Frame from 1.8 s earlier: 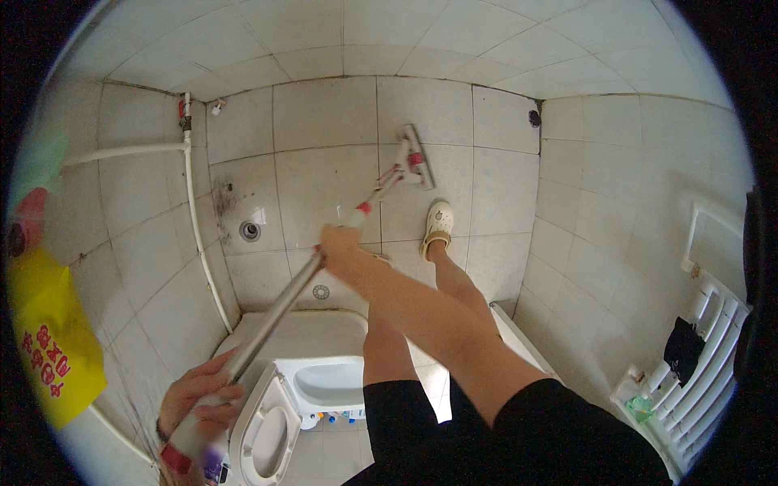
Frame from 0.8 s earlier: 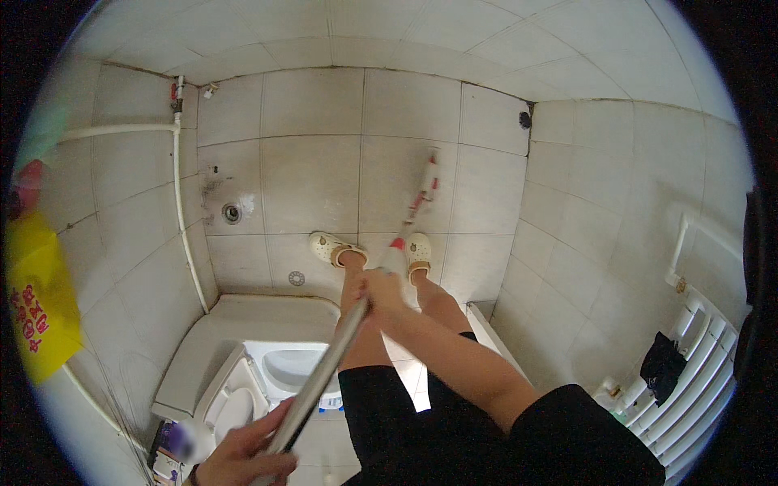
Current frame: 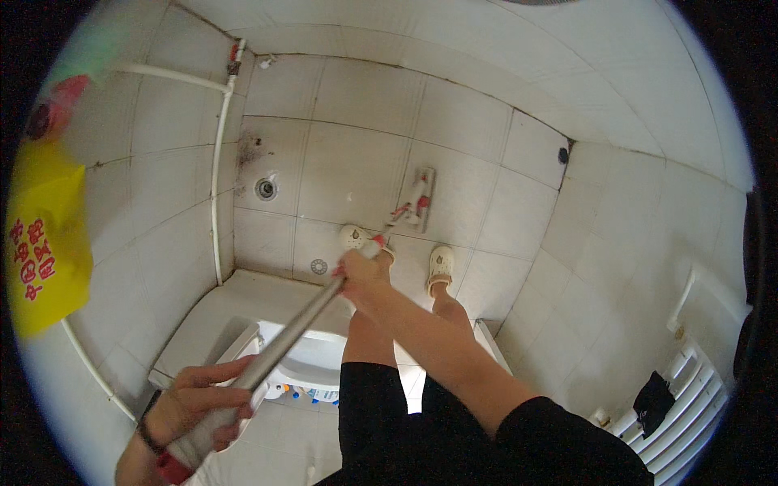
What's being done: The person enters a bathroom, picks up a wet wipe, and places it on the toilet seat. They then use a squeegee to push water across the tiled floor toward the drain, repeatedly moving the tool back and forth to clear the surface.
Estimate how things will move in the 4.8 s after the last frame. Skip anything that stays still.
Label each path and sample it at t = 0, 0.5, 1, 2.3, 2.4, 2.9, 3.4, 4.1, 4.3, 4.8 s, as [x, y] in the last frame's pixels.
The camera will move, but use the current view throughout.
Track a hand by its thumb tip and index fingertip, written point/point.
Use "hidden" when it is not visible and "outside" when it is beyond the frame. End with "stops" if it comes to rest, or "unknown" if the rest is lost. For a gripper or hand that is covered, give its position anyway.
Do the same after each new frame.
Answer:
long-handled red and white squeegee mop: [372, 248] [252, 225] [414, 240] [462, 226] [428, 228] [347, 224] [408, 204] [615, 162] [592, 139] [463, 69]
left hand: [242, 400]/[251, 366] [155, 382]/[173, 351] [522, 294]/[516, 284] [481, 219]/[491, 232] [448, 217]/[462, 227] [370, 214]/[374, 221] [432, 198]/[436, 206] [607, 154]/[607, 157] [588, 133]/[589, 134] [479, 65]/[482, 70]
right hand: [340, 254]/[341, 258] [234, 235]/[235, 242] [493, 256]/[466, 275] [609, 307]/[620, 303] [586, 307]/[608, 302] [513, 313]/[548, 308] [625, 309]/[633, 294] [730, 216]/[723, 207] [722, 155]/[724, 156] unknown

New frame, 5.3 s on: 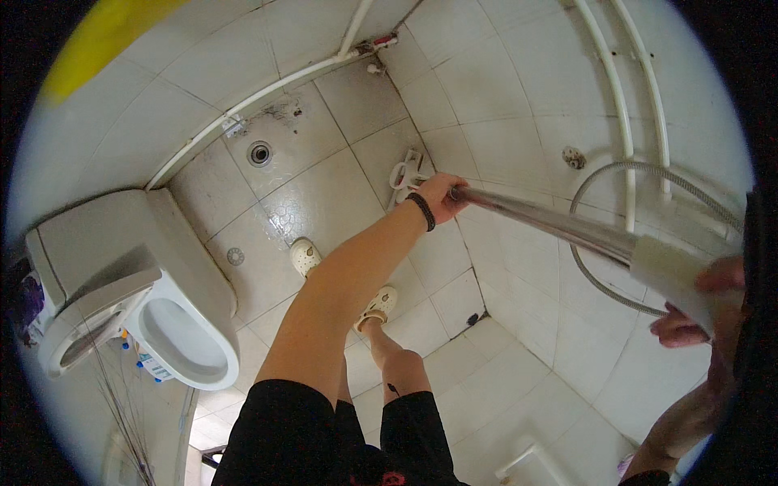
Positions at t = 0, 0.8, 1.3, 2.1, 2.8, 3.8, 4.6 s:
long-handled red and white squeegee mop: [467, 194] [342, 138] [474, 183] [497, 165] [374, 40] [465, 86] [500, 148]
left hand: [463, 177]/[463, 182] [358, 127]/[362, 130] [457, 176]/[453, 182] [485, 180]/[483, 183] [390, 65]/[388, 70] [445, 89]/[447, 94] [469, 146]/[470, 150]

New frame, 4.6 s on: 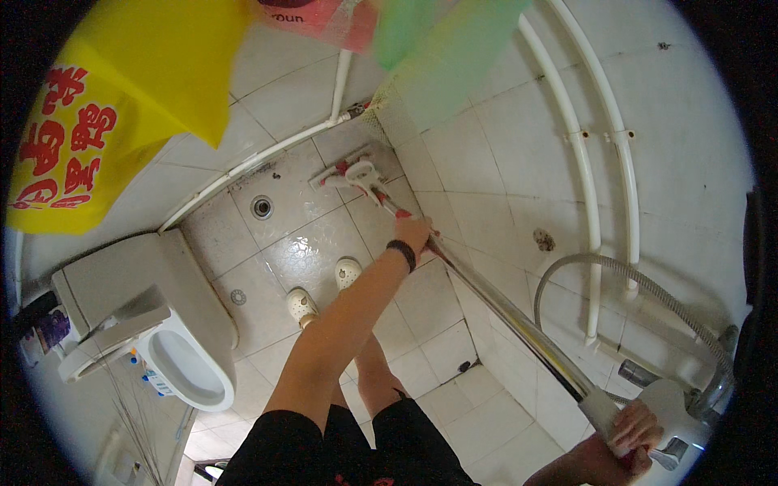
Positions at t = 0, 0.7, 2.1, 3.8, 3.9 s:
long-handled red and white squeegee mop: [436, 248] [436, 269] [267, 166] [310, 259] [310, 257]
left hand: [433, 223]/[434, 227] [427, 245]/[430, 250] [314, 142]/[311, 152] [234, 369]/[259, 376] [238, 372]/[259, 378]
right hand: [638, 456]/[633, 448] [634, 477]/[615, 472] unknown

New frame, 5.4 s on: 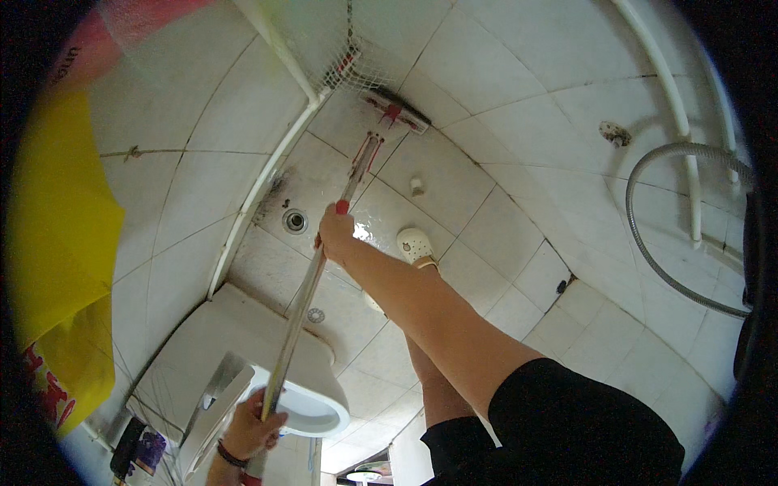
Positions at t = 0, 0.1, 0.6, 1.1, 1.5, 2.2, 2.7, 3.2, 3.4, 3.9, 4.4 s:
long-handled red and white squeegee mop: [343, 208] [335, 227] [352, 275] [365, 270] [331, 277] [300, 343] [345, 293] [309, 364] [320, 320] [317, 295] [287, 361]
left hand: [285, 418]/[281, 398] [305, 440]/[297, 419] [374, 484]/[367, 463] [372, 474]/[388, 456] [323, 459]/[330, 448] outside [346, 472]/[346, 453] outside outside/[331, 482] [335, 479]/[334, 458] outside
right hand: [329, 203]/[325, 220] [325, 222]/[322, 242] [340, 288]/[351, 290] [358, 286]/[376, 272] [320, 294]/[345, 266] [297, 369]/[317, 339] [342, 310]/[367, 279] [310, 385]/[326, 355] [322, 343]/[339, 312] [321, 313]/[345, 278] [298, 375]/[314, 341]

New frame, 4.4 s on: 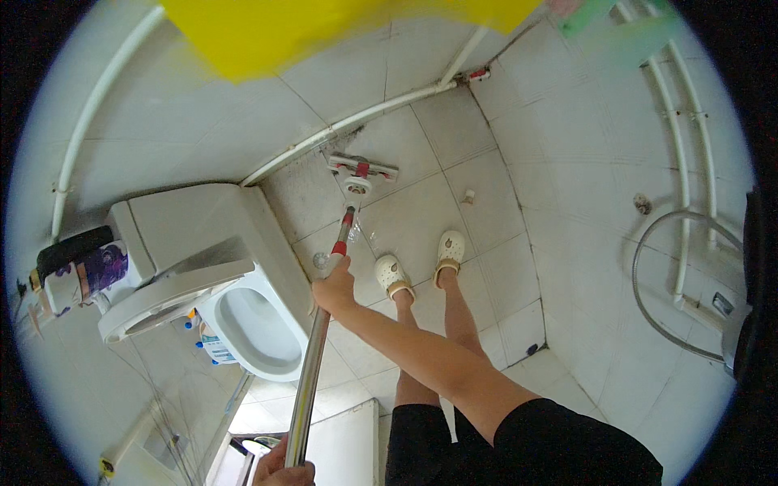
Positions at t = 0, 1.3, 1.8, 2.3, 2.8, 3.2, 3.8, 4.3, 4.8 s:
long-handled red and white squeegee mop: [339, 249] [473, 281] [437, 274] [407, 266] [412, 265] [423, 277] [484, 256] [489, 264] [498, 207]
left hand: [296, 466]/[305, 451] [380, 244]/[366, 237] [336, 223]/[339, 229] [361, 289]/[373, 292] [388, 288]/[401, 290] [376, 283]/[384, 282] [445, 230]/[473, 245] [503, 262]/[501, 271] [509, 211]/[506, 219]
right hand: [318, 282]/[348, 259] [512, 356]/[516, 354] [506, 373]/[496, 371] [478, 352]/[478, 332] [467, 340]/[471, 325] [496, 350]/[497, 332] [530, 344]/[535, 330] [557, 416]/[565, 416] [566, 356]/[573, 359]

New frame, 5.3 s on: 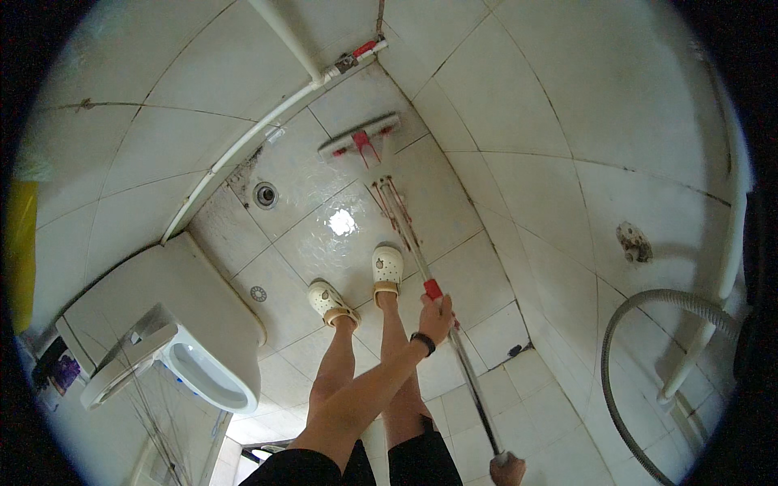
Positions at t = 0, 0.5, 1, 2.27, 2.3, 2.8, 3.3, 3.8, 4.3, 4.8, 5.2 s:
long-handled red and white squeegee mop: [433, 289] [428, 222] [428, 205] [439, 292] [441, 299] [404, 274] [324, 291] [310, 263] [333, 278] [269, 321] [264, 286]
left hand: [449, 298]/[440, 302] [442, 228]/[434, 233] [443, 207]/[439, 216] [455, 300]/[439, 300] [456, 309]/[440, 309] [422, 297]/[406, 289] [300, 447]/[308, 434] [298, 437]/[290, 438] [297, 444]/[294, 435] [226, 465]/[229, 456] [204, 440]/[200, 436]
right hand: [497, 456]/[501, 464] [512, 415]/[523, 415] [523, 401]/[533, 401] [484, 481]/[491, 483] outside [426, 485]/outside [290, 431]/[294, 427] [302, 287]/[307, 300] [320, 308]/[333, 312] [247, 352]/[255, 360] [233, 322]/[239, 333]

